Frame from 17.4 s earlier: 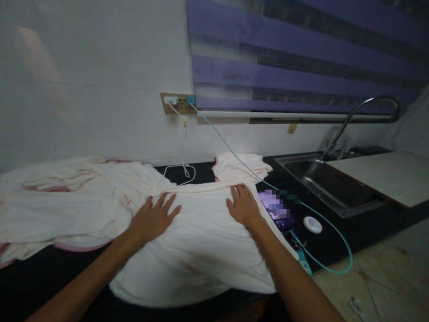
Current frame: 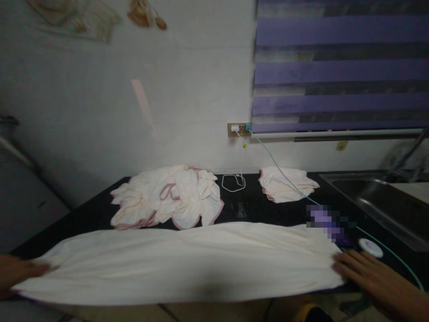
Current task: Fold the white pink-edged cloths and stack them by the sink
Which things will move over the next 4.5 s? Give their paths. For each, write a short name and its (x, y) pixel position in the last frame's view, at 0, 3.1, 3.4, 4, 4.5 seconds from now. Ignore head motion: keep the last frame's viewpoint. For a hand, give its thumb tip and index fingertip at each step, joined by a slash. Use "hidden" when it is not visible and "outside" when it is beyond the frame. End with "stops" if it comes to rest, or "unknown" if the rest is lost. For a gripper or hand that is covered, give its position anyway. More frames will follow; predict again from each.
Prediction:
long white pink-edged garment: (184, 264) (200, 260) (206, 249) (222, 238) (229, 238)
right hand: (365, 279)/(336, 270) (281, 242)/(280, 225) (298, 234)/(292, 229) (327, 265)/(333, 254) unknown

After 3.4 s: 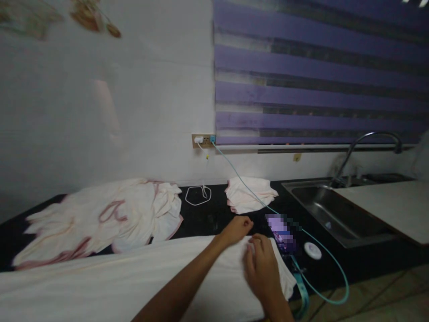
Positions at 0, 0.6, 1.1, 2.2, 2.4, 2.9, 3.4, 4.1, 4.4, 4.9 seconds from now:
long white pink-edged garment: (144, 284) (168, 266) (171, 267) (170, 262) (169, 263) (169, 263) (166, 264) (96, 291) (66, 307) (62, 310)
left hand: (254, 223)/(253, 231) (271, 238)/(263, 240) (269, 238)/(266, 227) (258, 244)/(268, 238) (261, 237)/(268, 235) (264, 237)/(271, 237) (266, 234)/(272, 233) (211, 240)/(223, 234) (171, 254)/(188, 247) (156, 263)/(174, 257)
right hand: (250, 249)/(246, 244) (277, 279)/(281, 266) unknown

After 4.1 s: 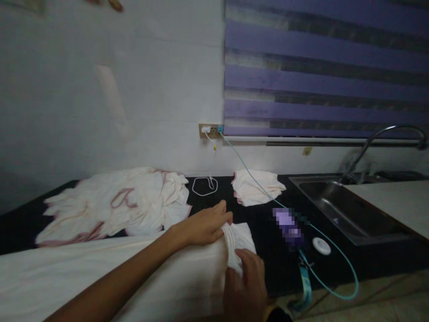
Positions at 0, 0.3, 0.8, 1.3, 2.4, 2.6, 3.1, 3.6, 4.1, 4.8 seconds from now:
long white pink-edged garment: (111, 273) (84, 285) (81, 287) (89, 288) (131, 275) (136, 269) (158, 255) (153, 255) (152, 258) (195, 264)
left hand: (220, 231)/(231, 225) (180, 242)/(196, 236) (166, 249)/(182, 244) (220, 232)/(230, 227) (255, 234)/(260, 223) (262, 231)/(266, 221) (269, 230)/(269, 215) (260, 226)/(254, 220) (254, 224)/(264, 213) (278, 212)/(279, 207)
right hand: (237, 266)/(236, 255) (189, 282)/(184, 269) (175, 297)/(167, 279) (191, 279)/(185, 271) (229, 275)/(236, 250) (237, 271)/(244, 247) (248, 274)/(251, 247) (281, 266)/(294, 260) (280, 263)/(285, 274) (306, 250)/(315, 255)

